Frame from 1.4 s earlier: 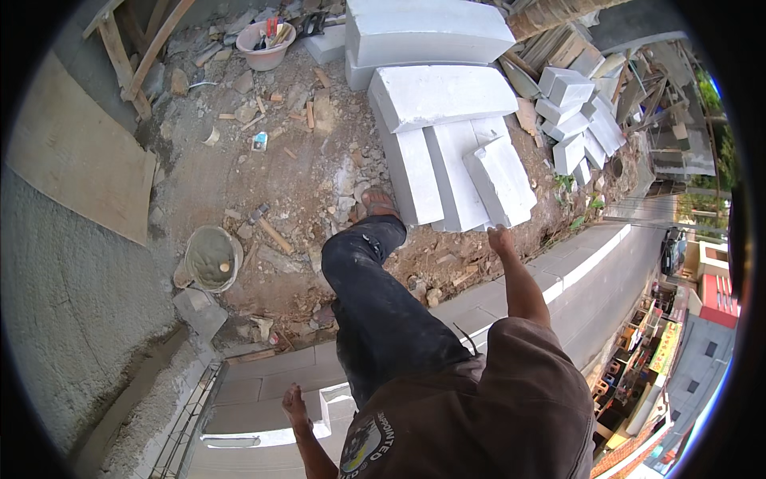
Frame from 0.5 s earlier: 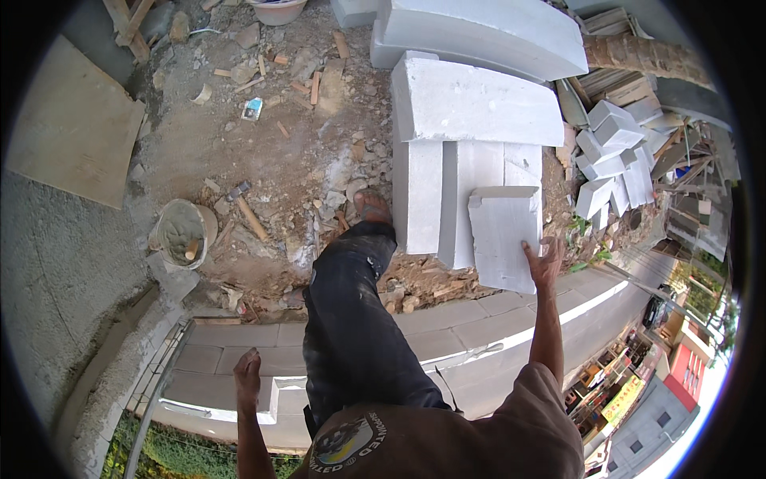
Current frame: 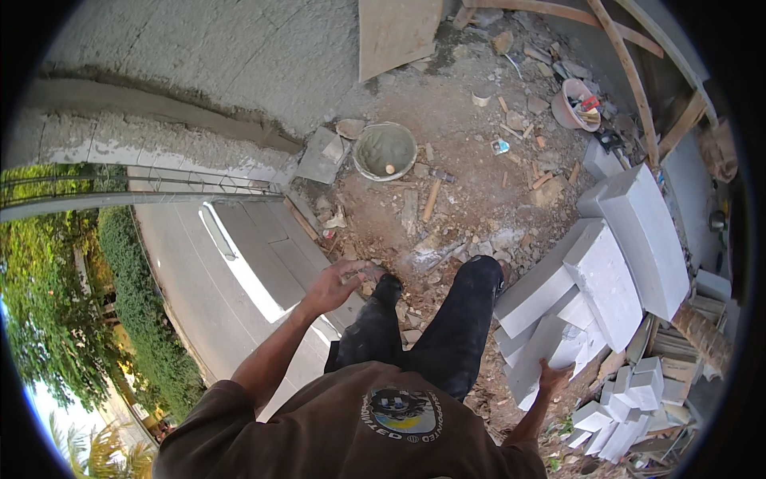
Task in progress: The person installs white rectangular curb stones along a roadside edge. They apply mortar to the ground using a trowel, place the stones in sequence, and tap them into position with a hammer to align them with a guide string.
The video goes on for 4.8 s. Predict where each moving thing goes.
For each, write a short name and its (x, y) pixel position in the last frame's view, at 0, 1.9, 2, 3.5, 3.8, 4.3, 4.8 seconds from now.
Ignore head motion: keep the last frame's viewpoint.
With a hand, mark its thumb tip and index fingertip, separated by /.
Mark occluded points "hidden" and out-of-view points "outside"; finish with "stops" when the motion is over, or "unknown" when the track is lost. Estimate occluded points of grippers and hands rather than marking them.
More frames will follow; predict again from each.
short white block: (546, 357) (163, 298) (164, 293) (196, 236) stops
wooden-handled hammer: (432, 196) (432, 196) (432, 196) (432, 196) (432, 196) (432, 196) (478, 184)
left hand: (365, 278)/(365, 266) (168, 306)/(154, 317) (171, 302)/(157, 314) (211, 243)/(196, 255) (210, 243)/(194, 252) (200, 249)/(190, 254) (193, 253)/(181, 256)
right hand: (543, 362)/(576, 361) (117, 294)/(102, 301) (115, 279)/(101, 284) (394, 218)/(396, 218) (388, 228)/(391, 227) (422, 240)/(423, 236) (456, 227)/(461, 221)

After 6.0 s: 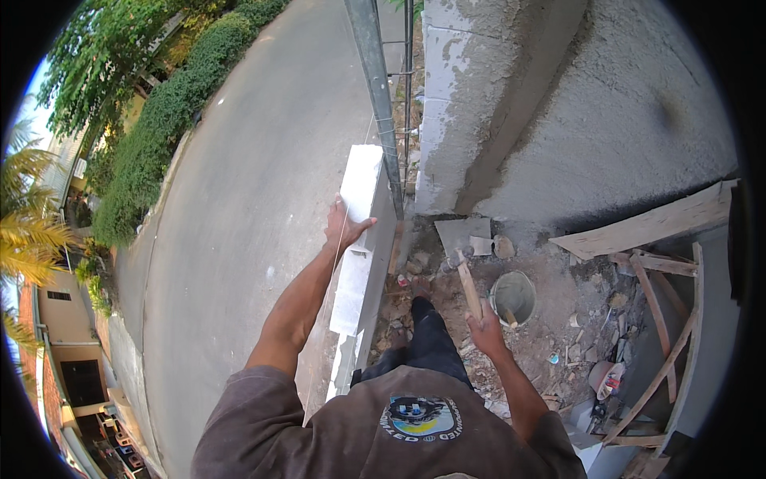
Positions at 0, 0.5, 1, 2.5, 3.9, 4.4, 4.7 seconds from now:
wooden-handled hammer: (469, 287) (382, 159) (387, 154) (416, 194) (409, 202) (385, 172) (376, 188)
left hand: (377, 221)/(340, 191) (384, 226)/(341, 197) (386, 227)/(343, 198) (390, 231)/(348, 210) (387, 229)/(347, 208) (370, 232)/(339, 206) (366, 233)/(339, 204)
right hand: (471, 314)/(477, 302) (408, 186)/(395, 159) (406, 181)/(395, 153) (419, 213)/(422, 208) (419, 206)/(424, 204) (403, 189)/(407, 181) (399, 206)/(402, 197)

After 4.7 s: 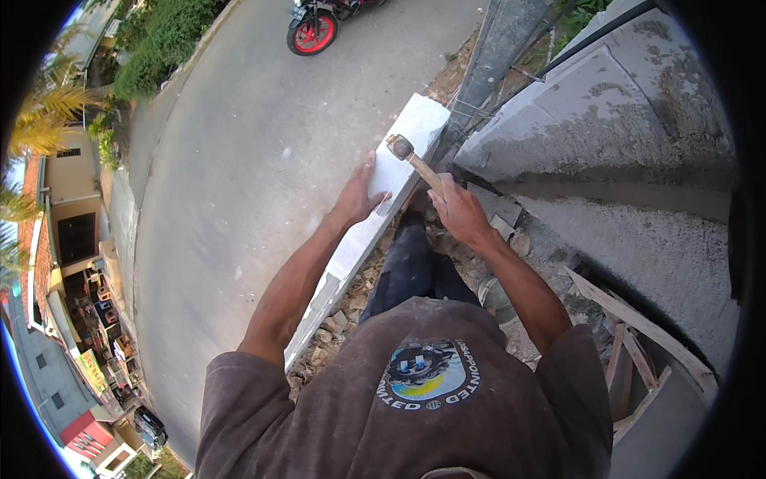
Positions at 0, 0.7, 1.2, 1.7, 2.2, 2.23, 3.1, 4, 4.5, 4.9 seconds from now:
short white block: (407, 148) (400, 153) (404, 157) (405, 154) (401, 156) (400, 155) (400, 155) (401, 153) (411, 155) (401, 163)
wooden-handled hammer: (416, 163) (413, 164) (408, 159) (412, 164) (411, 149) (410, 148) (413, 159) (484, 250) (496, 295) (481, 313)
left hand: (387, 195)/(369, 151) (389, 220)/(351, 169) (386, 216)/(358, 172) (388, 216)/(359, 171) (387, 215)/(357, 169) (386, 215)/(357, 168) (386, 213)/(357, 168) (386, 224)/(378, 227) (439, 122)/(434, 123) (437, 117)/(431, 115)
right hand: (434, 191)/(442, 181) (427, 194)/(438, 189) (422, 191)/(434, 185) (426, 190)/(437, 186) (423, 182)/(434, 179) (423, 182)/(434, 178) (425, 189)/(437, 187) (475, 272)/(480, 272) (488, 313)/(492, 312) (468, 327)/(469, 331)

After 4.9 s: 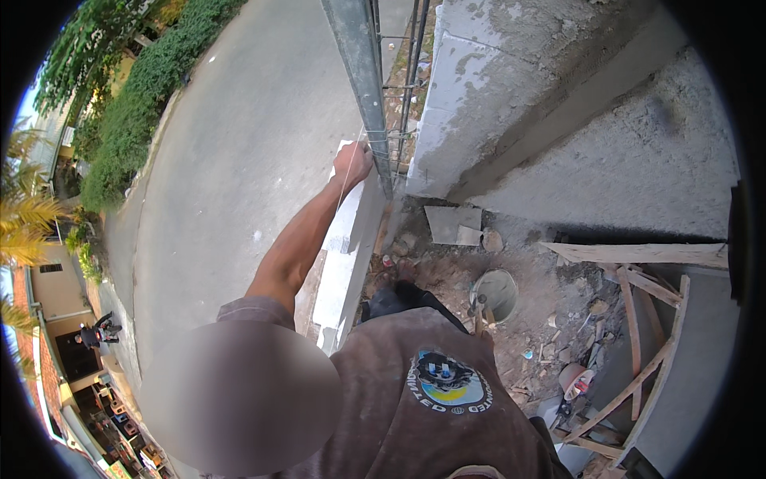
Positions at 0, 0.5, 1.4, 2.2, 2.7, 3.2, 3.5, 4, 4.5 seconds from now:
short white block: (353, 204) (355, 200) (360, 197) (353, 191) (354, 185) (353, 188) (356, 187) (361, 194) (356, 203)
wooden-handled hammer: (479, 315) (473, 292) (482, 314) (439, 247) (372, 195) (364, 172) (373, 177) (462, 259) (488, 316)
left hand: (370, 153)/(365, 154) (366, 160)/(344, 140) (379, 152)/(378, 140) (352, 220)/(322, 191) (356, 218)/(326, 189) (362, 219)/(325, 189) (360, 216)/(328, 188) (371, 154)/(349, 134) (377, 154)/(359, 138)
right hand: (471, 332)/(474, 335) (470, 309)/(476, 305) (474, 330)/(479, 333) (446, 271)/(450, 264) (386, 216)/(395, 210) (377, 197)/(386, 194) (387, 197)/(396, 194) (464, 279)/(471, 277) (483, 334)/(488, 336)

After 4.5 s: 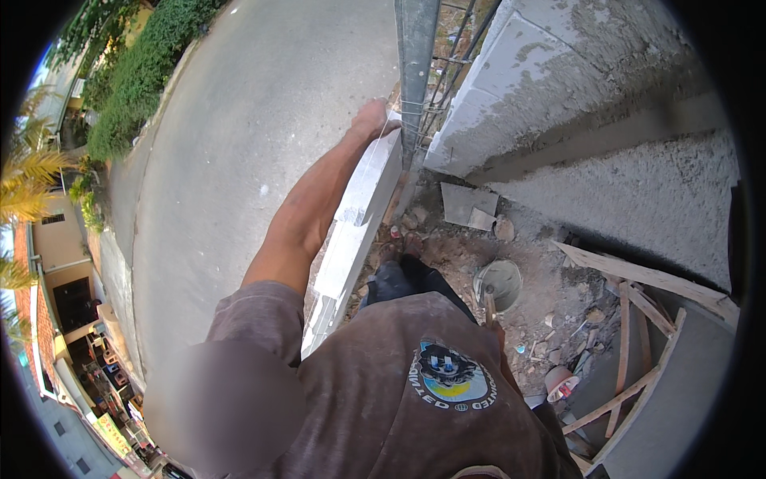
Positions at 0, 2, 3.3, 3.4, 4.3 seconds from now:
short white block: (372, 174) (321, 273) stops
wooden-handled hammer: (490, 305) hidden (493, 350) (495, 347) (484, 356)
left hand: (401, 124)/(383, 105) (324, 414)/(327, 398) (354, 416)/(349, 409) (356, 417)/(352, 410) (365, 420)/(360, 414)
right hand: (481, 323)/(487, 326) (420, 387)/(425, 383) (491, 353)/(496, 349) (496, 346)/(501, 343) (491, 303)/(495, 297)

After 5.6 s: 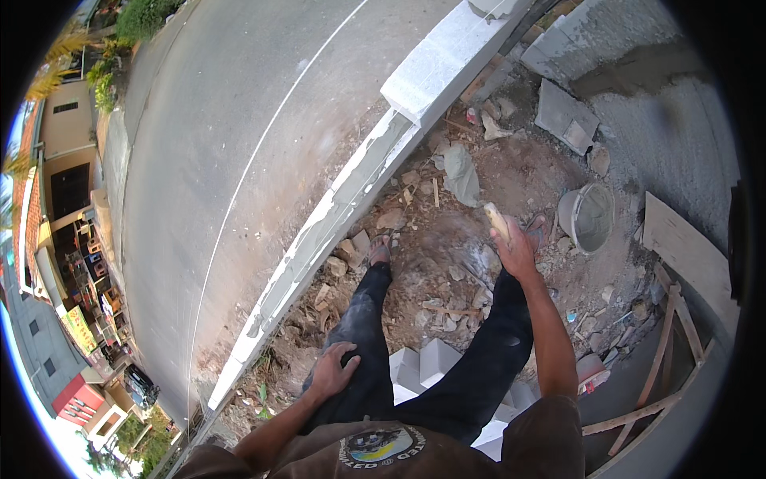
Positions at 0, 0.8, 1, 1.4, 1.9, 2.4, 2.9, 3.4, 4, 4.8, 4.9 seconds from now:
wooden-handled trowel: (474, 192) (424, 134) (423, 130) (433, 124) (455, 163) (433, 153) (565, 213) (590, 239) (589, 234) (598, 255) (598, 255)
left hand: (357, 360)/(352, 347) (346, 295)/(337, 278) (344, 278)/(336, 258) (328, 278)/(312, 256) (328, 273)/(312, 250) (349, 316)/(342, 298) (359, 329)/(356, 313) (372, 313)/(366, 298) (355, 307)/(352, 290) (359, 282)/(361, 264) (367, 274)/(370, 256)
right hand: (494, 231)/(501, 220) (465, 157)/(468, 153) (466, 154)/(469, 150) (482, 143)/(483, 144) (496, 188)/(496, 173) (460, 183)/(464, 168) (555, 248)/(569, 230) (579, 245)/(583, 243) (579, 241)/(577, 239) (397, 386)/(399, 381) (377, 389)/(379, 385)

